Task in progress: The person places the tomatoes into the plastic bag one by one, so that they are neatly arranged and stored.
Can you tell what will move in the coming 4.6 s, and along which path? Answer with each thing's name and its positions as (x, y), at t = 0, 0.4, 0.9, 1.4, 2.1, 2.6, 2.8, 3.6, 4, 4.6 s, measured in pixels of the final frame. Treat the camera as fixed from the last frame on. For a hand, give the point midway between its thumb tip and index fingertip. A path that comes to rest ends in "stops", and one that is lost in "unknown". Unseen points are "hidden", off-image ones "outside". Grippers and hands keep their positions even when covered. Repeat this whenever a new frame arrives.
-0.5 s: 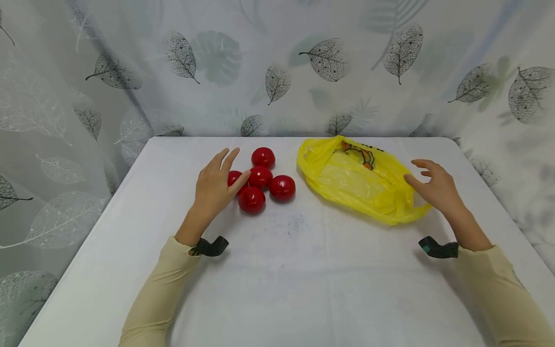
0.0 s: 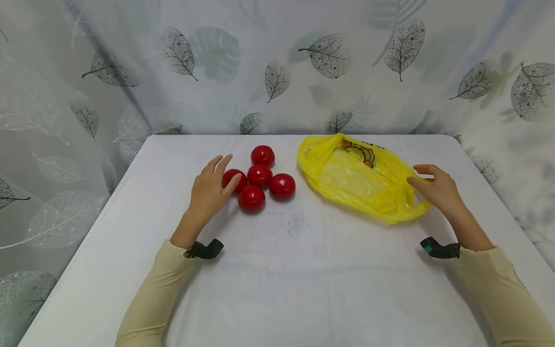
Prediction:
red tomato: (234, 181) (234, 181) (234, 181) (234, 181) (233, 180) (232, 175) (233, 173) (244, 167) (252, 165) (267, 159)
left hand: (237, 167) (236, 172) (238, 178) (239, 177) (238, 177) (237, 173) (238, 171) (248, 166) (257, 164) (272, 158)
right hand: (415, 171) (413, 175) (412, 177) stops

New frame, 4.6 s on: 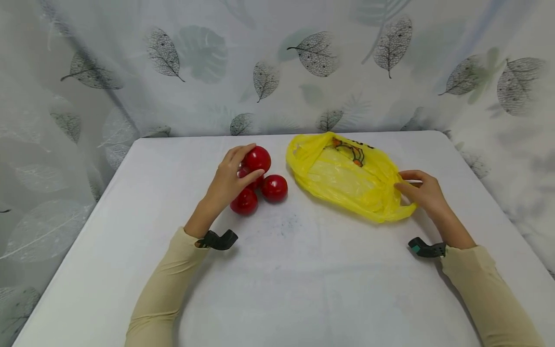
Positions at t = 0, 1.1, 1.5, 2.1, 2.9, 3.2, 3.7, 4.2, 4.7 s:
red tomato: (257, 161) (291, 155) (312, 155) (338, 163) (360, 178) (367, 189) (369, 198) stops
left hand: (262, 159) (297, 154) (318, 153) (345, 162) (368, 177) (375, 188) (378, 198) stops

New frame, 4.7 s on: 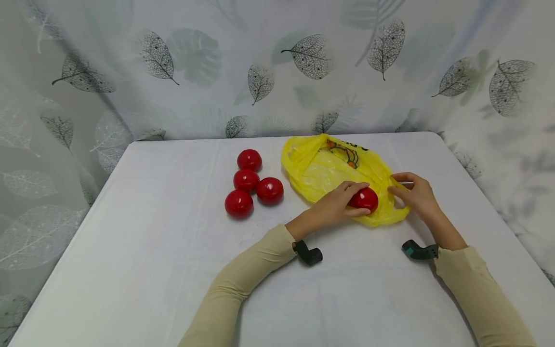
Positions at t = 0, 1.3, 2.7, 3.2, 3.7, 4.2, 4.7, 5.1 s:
left hand: (372, 199) (350, 190) (274, 190) (254, 199) (249, 203) stops

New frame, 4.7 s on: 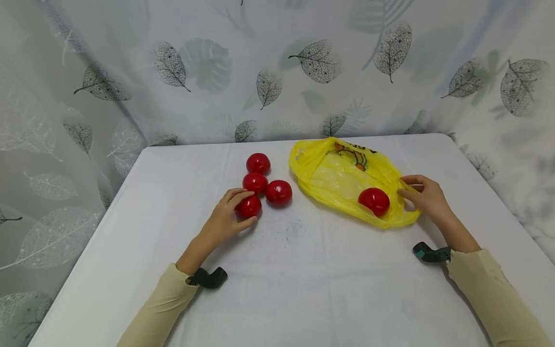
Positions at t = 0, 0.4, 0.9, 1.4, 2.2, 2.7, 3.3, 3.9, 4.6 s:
red tomato: (248, 206) (252, 205) (259, 203) (273, 195) (314, 181) (339, 174) (361, 172) (377, 173) (376, 179)
left hand: (257, 207) (261, 206) (268, 205) (283, 197) (324, 184) (350, 176) (371, 172) (387, 172) (386, 175)

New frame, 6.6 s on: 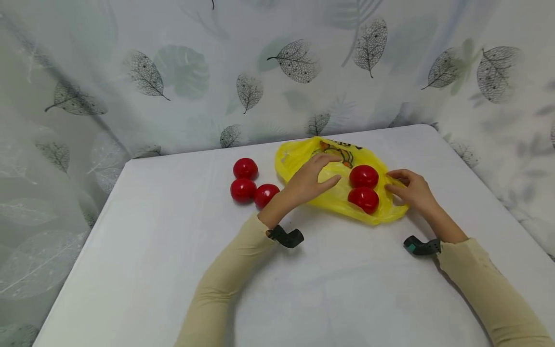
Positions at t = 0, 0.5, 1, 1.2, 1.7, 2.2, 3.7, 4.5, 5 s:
red tomato: (244, 190) (244, 190) (244, 190) (244, 190) (244, 190) (242, 191) (242, 188) (247, 176) (259, 172)
left hand: (344, 169) (321, 175) (296, 179) (287, 180) (263, 180) (250, 184) (249, 186) (254, 175) (267, 171)

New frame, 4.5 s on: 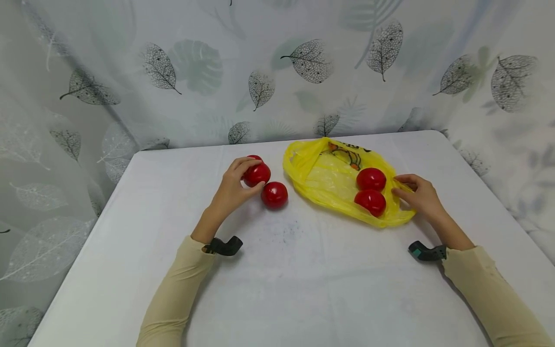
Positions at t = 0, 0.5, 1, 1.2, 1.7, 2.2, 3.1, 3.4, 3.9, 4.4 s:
red tomato: (257, 173) (269, 169) (289, 165) (296, 166) (311, 170) (324, 175) (338, 186) (341, 190) stops
left hand: (264, 173) (276, 169) (297, 165) (304, 165) (320, 170) (333, 174) (348, 186) (350, 189) (351, 192) (343, 190)

